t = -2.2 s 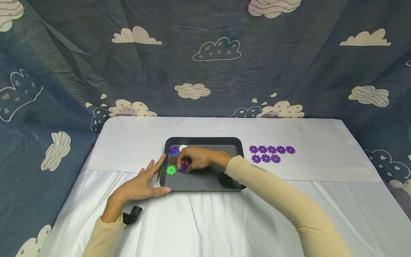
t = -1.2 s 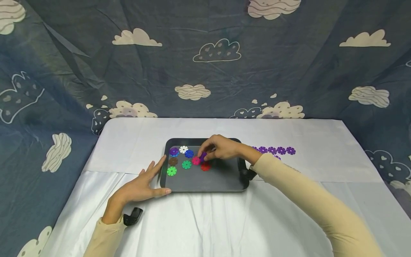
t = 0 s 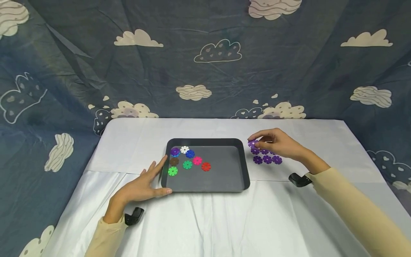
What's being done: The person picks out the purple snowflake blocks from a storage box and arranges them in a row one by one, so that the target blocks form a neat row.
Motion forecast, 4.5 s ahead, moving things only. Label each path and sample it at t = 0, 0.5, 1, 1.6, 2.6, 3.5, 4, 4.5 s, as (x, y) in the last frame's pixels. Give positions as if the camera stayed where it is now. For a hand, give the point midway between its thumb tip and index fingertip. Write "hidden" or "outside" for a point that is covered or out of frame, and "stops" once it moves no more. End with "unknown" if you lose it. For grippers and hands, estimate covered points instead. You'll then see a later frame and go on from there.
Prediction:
purple snowflake block: (252, 143) (275, 150) (289, 157) (290, 161) (288, 160) stops
right hand: (257, 143) (279, 149) (292, 157) (293, 161) (293, 160) (292, 161) (293, 160) (287, 155)

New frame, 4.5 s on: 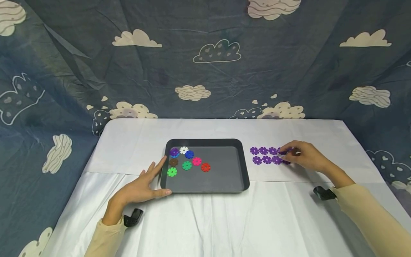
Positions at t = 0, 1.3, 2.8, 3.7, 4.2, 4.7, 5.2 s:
right hand: (286, 155) (238, 143) (183, 153) (180, 156) (180, 157) (183, 157) (185, 156)

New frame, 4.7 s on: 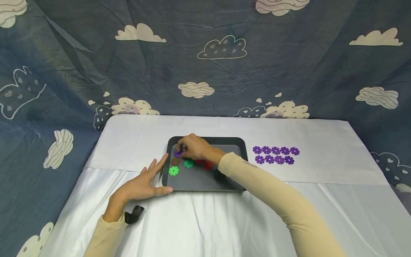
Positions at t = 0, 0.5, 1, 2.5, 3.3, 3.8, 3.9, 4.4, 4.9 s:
purple snowflake block: (179, 153) (180, 154) (186, 151) (266, 146) (299, 155) (301, 161) stops
right hand: (185, 155) (187, 154) (195, 151) (272, 149) (305, 157) (306, 162) stops

